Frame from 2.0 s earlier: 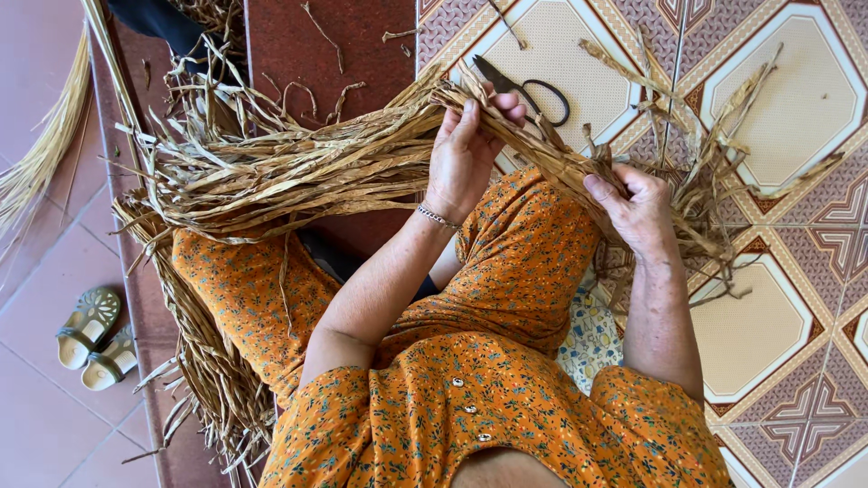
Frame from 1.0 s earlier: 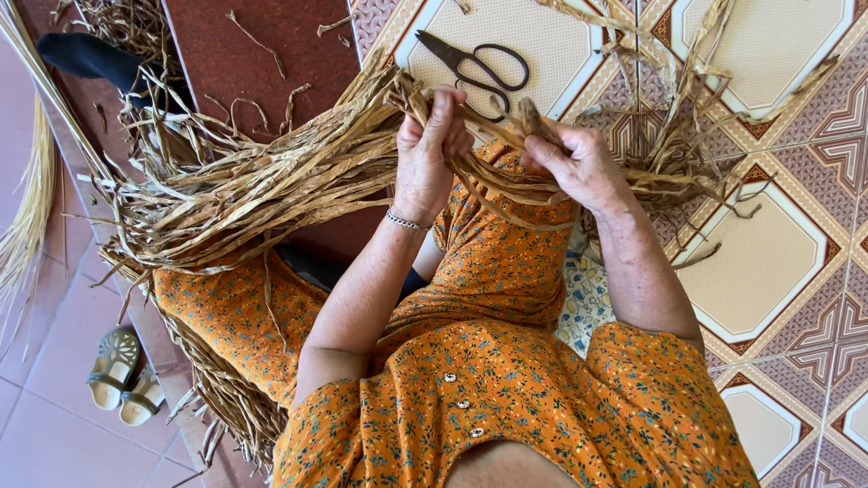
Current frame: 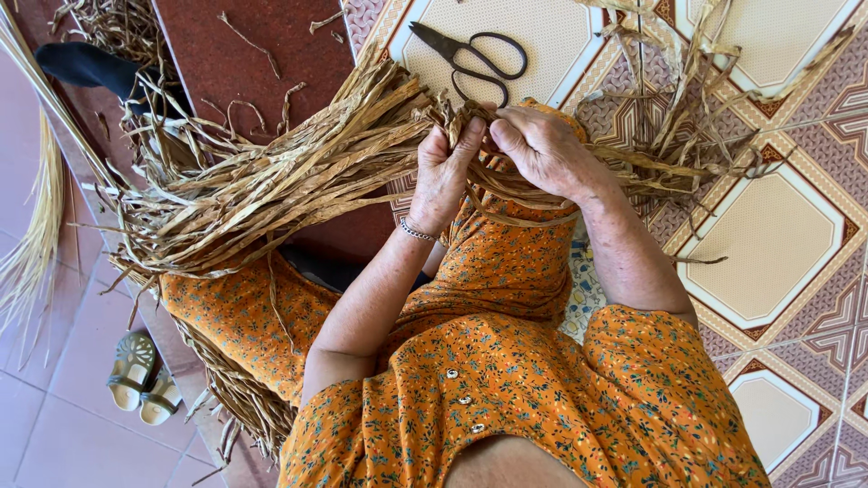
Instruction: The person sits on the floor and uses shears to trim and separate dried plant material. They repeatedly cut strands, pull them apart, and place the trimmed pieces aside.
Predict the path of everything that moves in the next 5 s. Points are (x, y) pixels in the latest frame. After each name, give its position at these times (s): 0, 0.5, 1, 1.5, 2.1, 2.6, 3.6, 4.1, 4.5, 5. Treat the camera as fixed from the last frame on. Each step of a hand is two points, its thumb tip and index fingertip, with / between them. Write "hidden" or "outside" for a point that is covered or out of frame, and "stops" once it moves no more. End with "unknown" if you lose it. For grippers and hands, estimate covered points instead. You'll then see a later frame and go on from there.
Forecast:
small bunch of dried plant strands: (495, 163) (471, 143) (335, 167) (374, 199) (414, 221) (477, 190) (314, 192) (387, 198) (405, 200) (434, 184)
left hand: (478, 128)/(486, 116) (400, 100)/(421, 100) (174, 104)/(204, 108) (263, 115)/(305, 115) (342, 150)/(351, 127) (419, 112)/(443, 97) (163, 121)/(196, 127) (311, 139)/(298, 97) (349, 131)/(343, 116) (382, 106)/(394, 89)
right hand: (496, 127)/(494, 132) (527, 179)/(542, 145) (767, 212)/(761, 215) (743, 77)/(759, 90) outside/(754, 17) (615, 98)/(603, 100) (718, 183)/(729, 185) (616, 77)/(642, 33) (620, 42)/(623, 50) (491, 120)/(488, 119)

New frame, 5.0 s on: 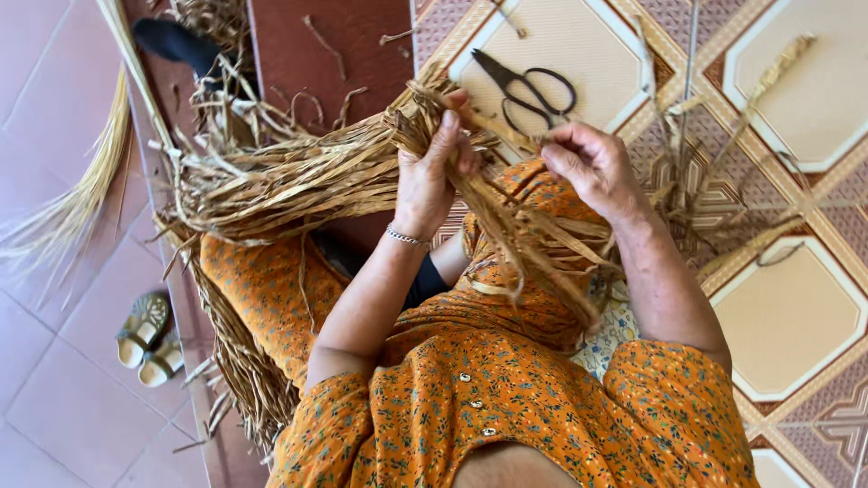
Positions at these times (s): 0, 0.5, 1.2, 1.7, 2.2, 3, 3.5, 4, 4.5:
small bunch of dried plant strands: (481, 201) (481, 199) (448, 182) (424, 196) (477, 214) (512, 203) (519, 223) (548, 215) (537, 220)
left hand: (450, 115)/(464, 102) (468, 132)/(475, 122) (386, 103)/(402, 117) (355, 108)/(372, 133) (437, 140)/(443, 140) (477, 114)/(484, 132) (489, 131)/(500, 130) (518, 128)/(534, 123) (502, 142)/(520, 159)
right hand: (549, 150)/(545, 148) (546, 113)/(542, 107) (643, 194)/(639, 193) (820, 222)/(812, 216) (714, 92)/(729, 75) (603, 205)/(609, 208) (829, 193)/(831, 190) (717, 165)/(704, 172) (600, 226)/(600, 224)

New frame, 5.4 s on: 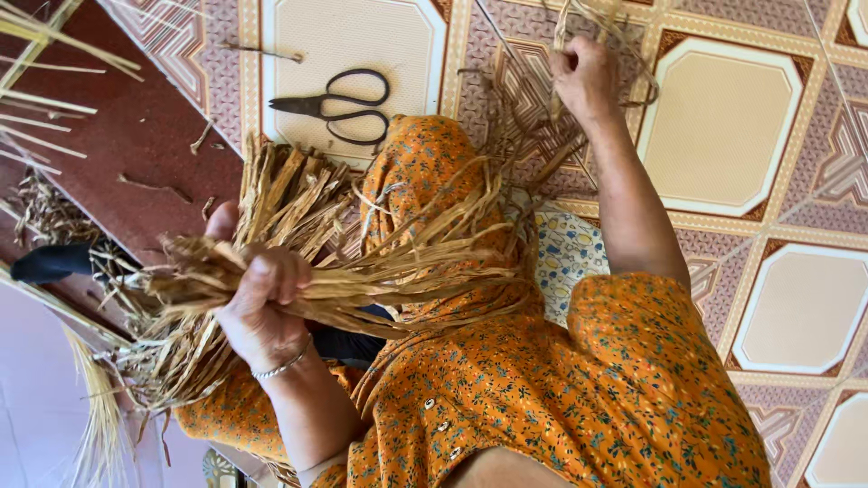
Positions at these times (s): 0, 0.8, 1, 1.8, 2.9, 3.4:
small bunch of dried plant strands: (346, 282) (356, 239) (373, 248) (372, 259) (360, 264) (317, 319)
left hand: (262, 268)/(248, 225) (289, 208)/(315, 202) (279, 201)/(300, 221) (286, 227)/(291, 212) (251, 232)/(280, 236) (204, 330)/(207, 298)
right hand: (547, 57)/(559, 69) (397, 226)/(408, 224) (419, 223)/(429, 216) (586, 34)/(607, 10) (458, 212)/(462, 210) (595, 151)/(599, 150)

